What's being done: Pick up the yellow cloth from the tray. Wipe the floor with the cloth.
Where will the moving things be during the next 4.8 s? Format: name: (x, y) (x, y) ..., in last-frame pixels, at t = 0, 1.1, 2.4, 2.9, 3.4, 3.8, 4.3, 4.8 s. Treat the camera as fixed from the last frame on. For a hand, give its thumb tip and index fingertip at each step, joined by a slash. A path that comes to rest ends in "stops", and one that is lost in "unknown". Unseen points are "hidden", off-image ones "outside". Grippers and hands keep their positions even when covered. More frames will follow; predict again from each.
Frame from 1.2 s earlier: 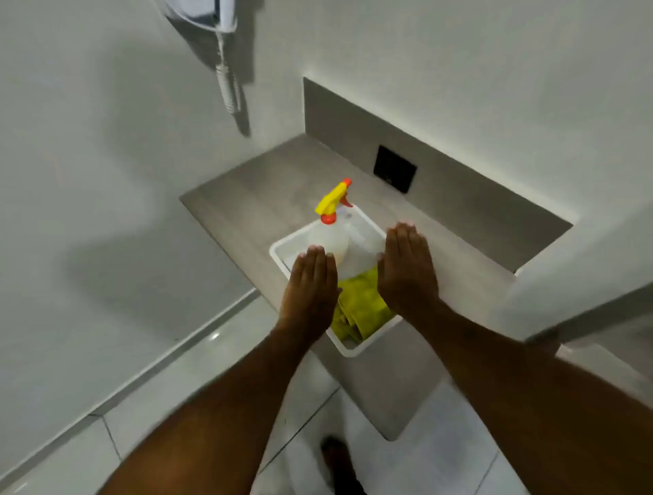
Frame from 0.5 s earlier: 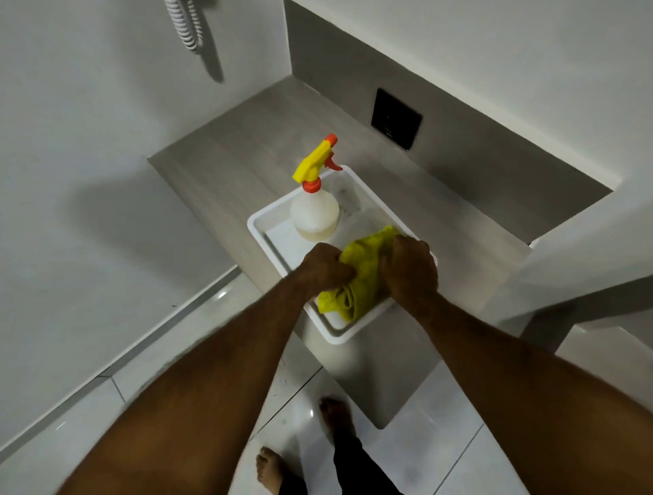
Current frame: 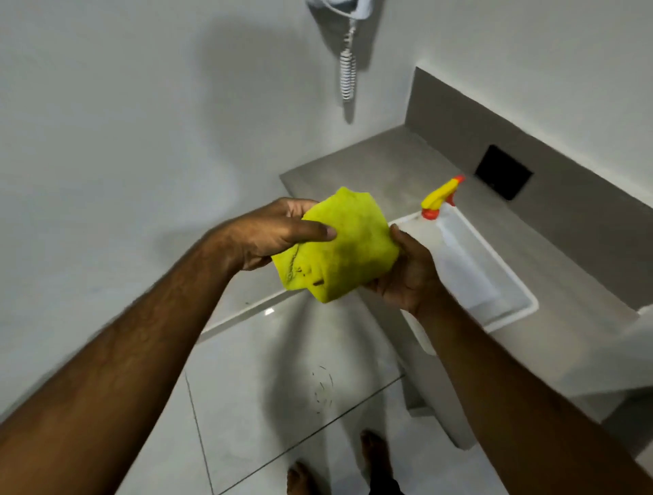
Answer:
yellow cloth: (338, 245) (323, 403) (332, 399) (332, 409) (331, 395) (332, 424) (323, 408) (313, 410)
left hand: (332, 240)/(343, 230) (312, 412)/(305, 411) (293, 423)/(275, 388) stops
right hand: (388, 227)/(359, 230) (340, 397)/(340, 397) (324, 405)/(314, 392) (326, 421)/(313, 419) (327, 409)/(318, 415) (327, 436)/(312, 433) (315, 416)/(304, 404) (305, 417)/(298, 398)

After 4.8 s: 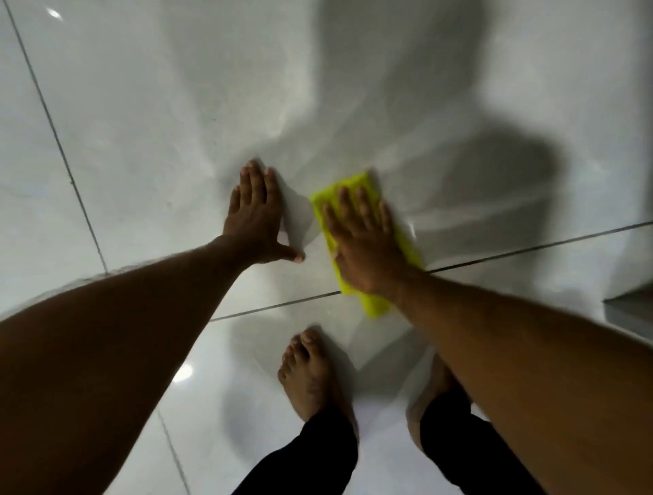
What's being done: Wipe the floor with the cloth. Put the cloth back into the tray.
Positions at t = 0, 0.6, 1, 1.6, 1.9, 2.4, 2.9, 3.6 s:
yellow cloth: (365, 243) (403, 249) (376, 248) (380, 224) hidden hidden hidden hidden
left hand: (308, 261)/(265, 167) (306, 258)/(271, 175) (305, 259)/(286, 181) (353, 224)/(353, 216) unknown
right hand: (340, 252)/(330, 205) (386, 260)/(364, 222) (361, 261)/(332, 220) (416, 234)/(434, 237) unknown

